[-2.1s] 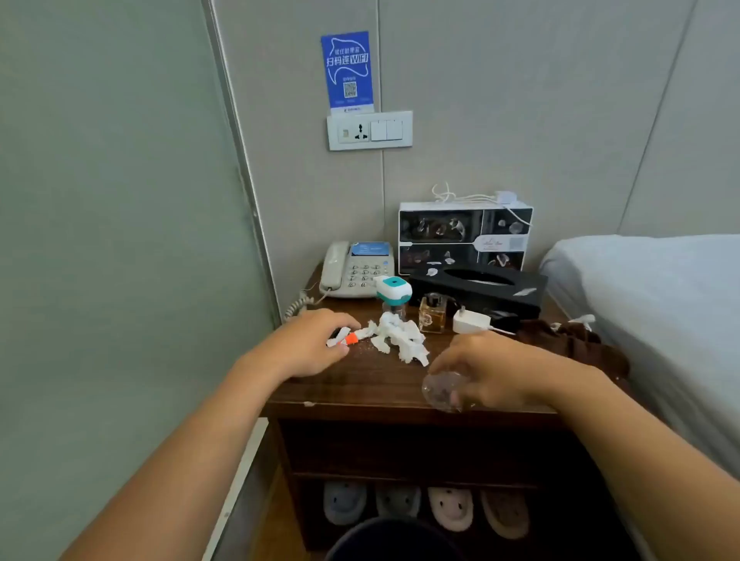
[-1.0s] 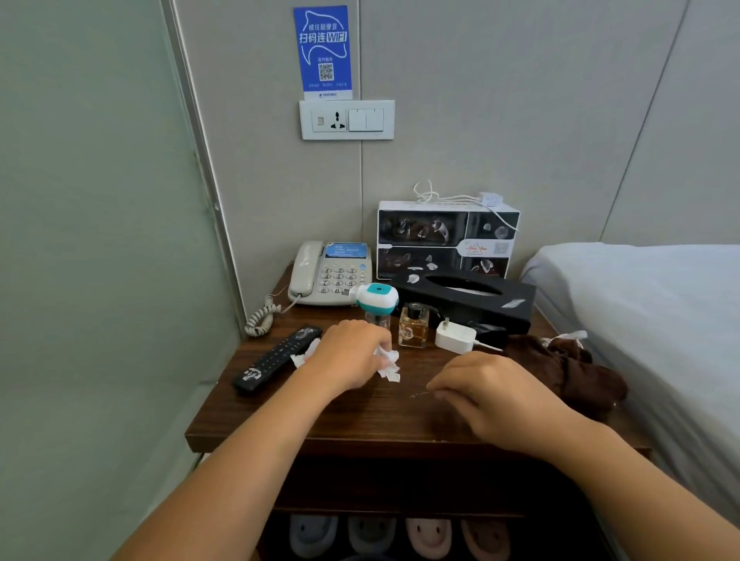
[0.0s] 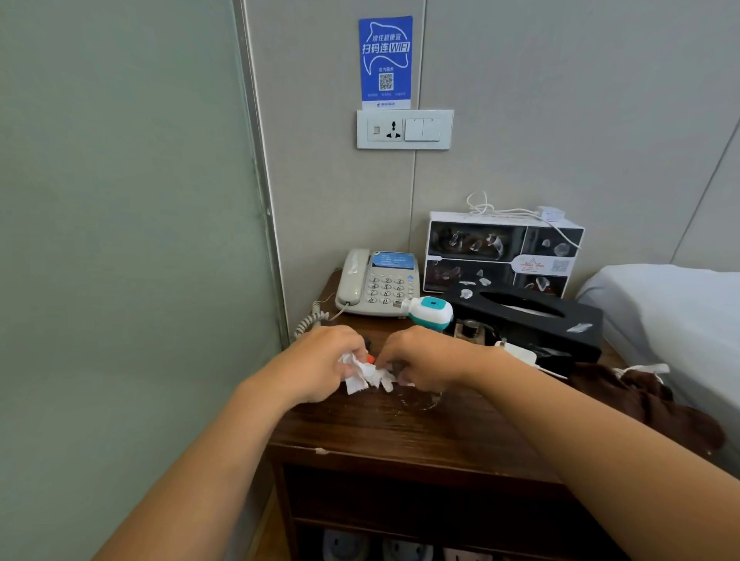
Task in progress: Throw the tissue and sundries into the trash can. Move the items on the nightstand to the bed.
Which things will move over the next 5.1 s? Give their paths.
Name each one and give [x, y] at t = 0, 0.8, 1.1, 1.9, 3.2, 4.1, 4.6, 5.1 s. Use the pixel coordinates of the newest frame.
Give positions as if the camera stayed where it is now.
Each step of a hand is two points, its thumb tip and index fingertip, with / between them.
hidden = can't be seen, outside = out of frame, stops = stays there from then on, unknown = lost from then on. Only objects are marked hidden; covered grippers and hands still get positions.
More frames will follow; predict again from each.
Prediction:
crumpled white tissue scraps: [350, 368] [366, 372] [353, 334] [400, 525] hidden hidden hidden hidden
small white tissue wad: [380, 377] [399, 379] [400, 381] outside hidden hidden hidden hidden
tiny white tissue scrap: hidden hidden hidden [388, 420] [383, 403] hidden hidden hidden
clear plastic lid: [420, 396] [433, 401] [435, 398] hidden hidden hidden hidden hidden
small orange scrap: [369, 360] hidden hidden [416, 527] hidden hidden hidden hidden
left hand: [353, 369]/[365, 364] [360, 368]/[364, 366] [341, 335]/[350, 336] [396, 530]/[390, 541] [344, 444]/[342, 415] [335, 410]/[329, 389] [345, 380]/[314, 347] [361, 365]/[336, 333]
right hand: [402, 376]/[377, 366] [411, 380]/[406, 375] [410, 378]/[415, 379] outside [391, 398]/[377, 394] outside [460, 544]/[429, 546] [530, 407]/[511, 411]

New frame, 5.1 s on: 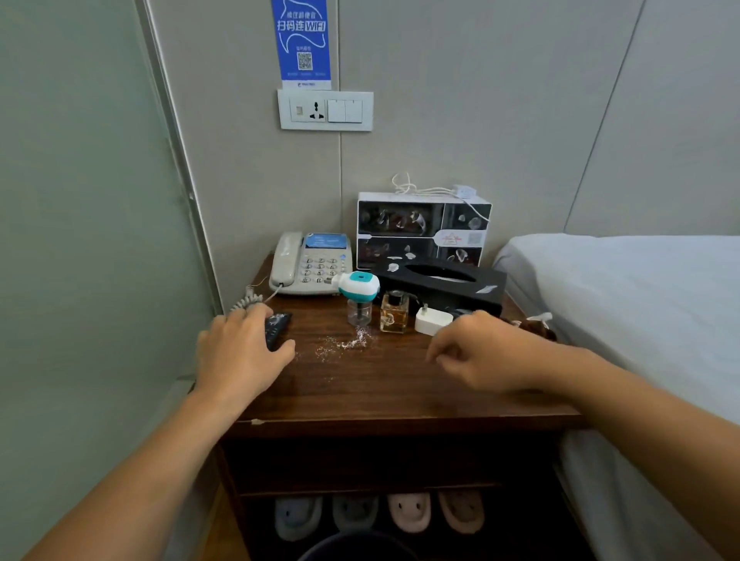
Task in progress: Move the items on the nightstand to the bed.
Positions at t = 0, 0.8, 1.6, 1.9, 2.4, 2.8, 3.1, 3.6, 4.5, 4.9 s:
black tissue box: [439, 285] [440, 276] [645, 243] [712, 264] [727, 260] stops
white charger with cable: [432, 320] [432, 320] [432, 320] [432, 320] [437, 324] [440, 314] [444, 292] [471, 222] outside outside
left hand: [293, 339]/[268, 312] [427, 288]/[428, 255] [597, 255]/[608, 212] [523, 297]/[536, 283] [439, 332]/[449, 312] [443, 318]/[452, 302] [453, 295]/[456, 279] [482, 233]/[477, 212] outside outside
right hand: [440, 357]/[427, 363] [448, 292]/[452, 282] [653, 251]/[651, 242] [731, 267]/[731, 259] [622, 271]/[602, 259] [557, 337]/[512, 324] [548, 334]/[520, 326] [578, 247]/[583, 249] outside outside

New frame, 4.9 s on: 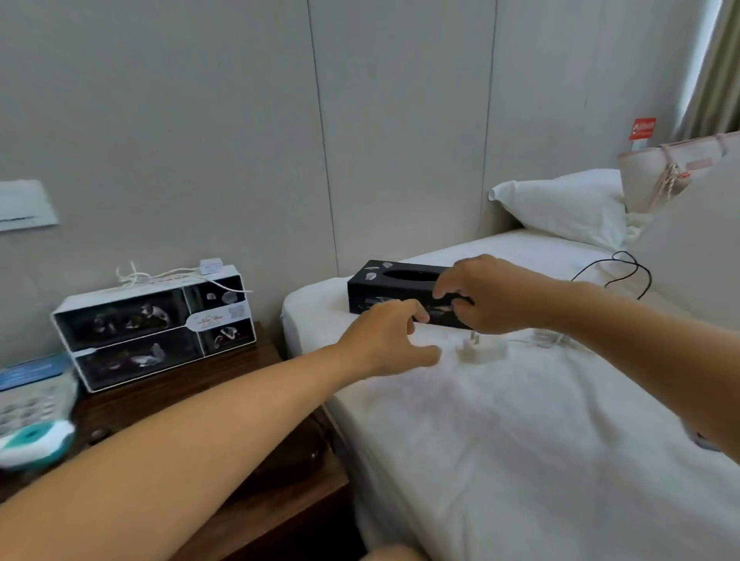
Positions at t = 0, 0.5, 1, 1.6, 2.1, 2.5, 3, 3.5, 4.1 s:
teal and white mosquito repellent plug: [35, 445] [35, 445] [19, 453] [118, 376] [406, 302] [489, 270] [507, 288] [491, 294] hidden
amber perfume bottle: [103, 465] [103, 465] [93, 464] [253, 362] [535, 296] [538, 297] [545, 307] [526, 314] hidden
left hand: [442, 351]/[427, 319] [34, 471]/[44, 427] outside/[10, 410] [121, 391]/[125, 360] [416, 317]/[408, 290] [494, 286]/[485, 264] [514, 298]/[507, 270] [351, 323]/[348, 282] [65, 355]/[47, 289]
right hand: [462, 300]/[436, 300] [192, 417]/[177, 410] [87, 473]/[101, 446] [254, 366]/[276, 348] [534, 303]/[535, 290] [540, 302]/[542, 292] [545, 315]/[536, 285] [414, 283]/[392, 262] [253, 305]/[240, 259]

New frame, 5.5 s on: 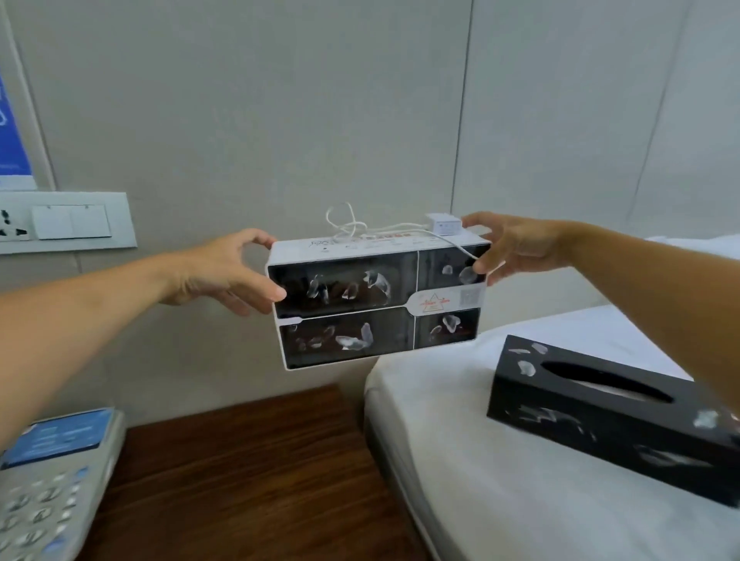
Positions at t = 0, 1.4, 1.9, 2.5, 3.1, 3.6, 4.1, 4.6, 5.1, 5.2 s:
white and black display box: [379, 300] [475, 320] [472, 308] stops
grey corded telephone: [49, 486] [49, 486] [49, 486] [49, 486] outside [27, 450] [374, 309] [540, 419] [560, 445] [581, 436]
thin telephone line cable: hidden hidden hidden hidden hidden hidden [77, 497] [334, 476] [239, 512] [216, 521]
left hand: [280, 301]/[283, 255] [431, 305]/[402, 260] [329, 322]/[331, 270] outside outside outside/[12, 369] [313, 351]/[311, 238] [476, 449]/[425, 337] [483, 461]/[418, 360] [505, 452]/[436, 352]
right hand: [480, 276]/[454, 237] [555, 316]/[542, 268] [437, 304]/[429, 256] [47, 527]/[73, 429] outside/[61, 433] [57, 496]/[124, 370] [392, 319]/[412, 235] [511, 409]/[501, 339] [513, 423]/[506, 360] [524, 421]/[513, 347]

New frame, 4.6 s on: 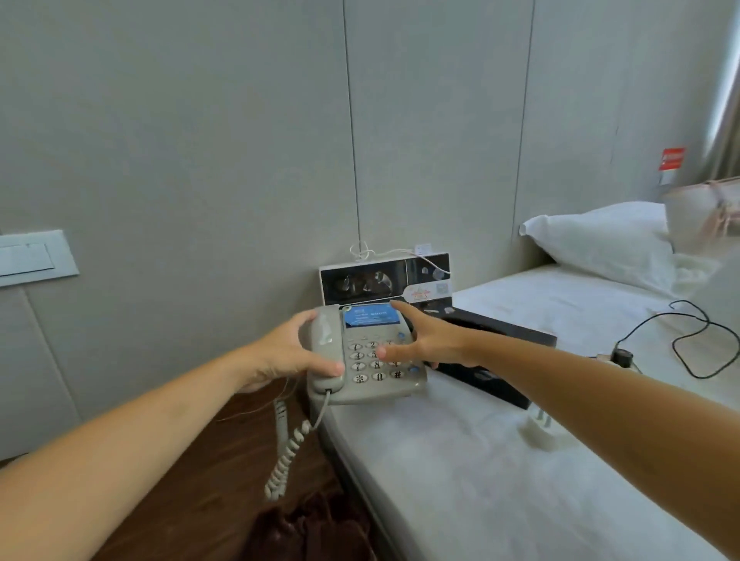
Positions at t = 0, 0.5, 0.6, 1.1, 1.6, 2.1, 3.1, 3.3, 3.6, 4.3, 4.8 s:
grey corded telephone: [364, 352] [375, 368] [388, 361] [409, 352] [403, 348] stops
thin telephone line cable: [245, 413] [175, 439] [159, 445] [63, 481] [63, 481] outside [11, 335] [23, 370] [8, 446] [62, 432] [417, 248]
black remote control: outside outside outside outside outside outside outside outside outside outside [346, 338]
left hand: [342, 382]/[325, 317] [361, 394]/[328, 336] [376, 386]/[342, 328] [374, 368]/[344, 316] outside/[8, 498] outside [116, 329]/[110, 334] [127, 360]/[129, 360] outside outside [336, 360]/[329, 345]
right hand: [377, 356]/[379, 310] [387, 367]/[388, 326] [390, 364]/[398, 316] [408, 339]/[431, 303] [207, 420]/[211, 400] [76, 486]/[80, 478] [84, 370]/[104, 368] [117, 388]/[114, 403] [119, 421]/[126, 431] [158, 395]/[167, 395] [433, 253]/[434, 261]

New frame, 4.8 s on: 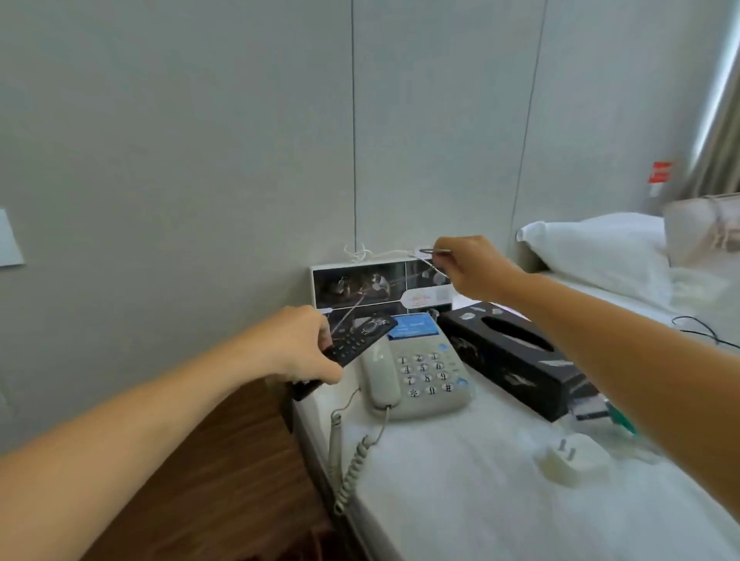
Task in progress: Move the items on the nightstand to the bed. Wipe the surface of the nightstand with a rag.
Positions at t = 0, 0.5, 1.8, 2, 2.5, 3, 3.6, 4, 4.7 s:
thin telephone line cable: [434, 251] [494, 301] [369, 485] stops
black remote control: [345, 350] [474, 396] [481, 437] stops
dark brown rag: outside outside outside outside outside outside [263, 530] outside outside
left hand: [333, 377]/[325, 357] [459, 414]/[453, 392] [290, 511]/[286, 464] outside unknown
right hand: [442, 257]/[441, 265] [528, 319]/[504, 296] [383, 424]/[356, 390] [269, 551]/[238, 502] outside outside [238, 552]/[241, 523] outside outside

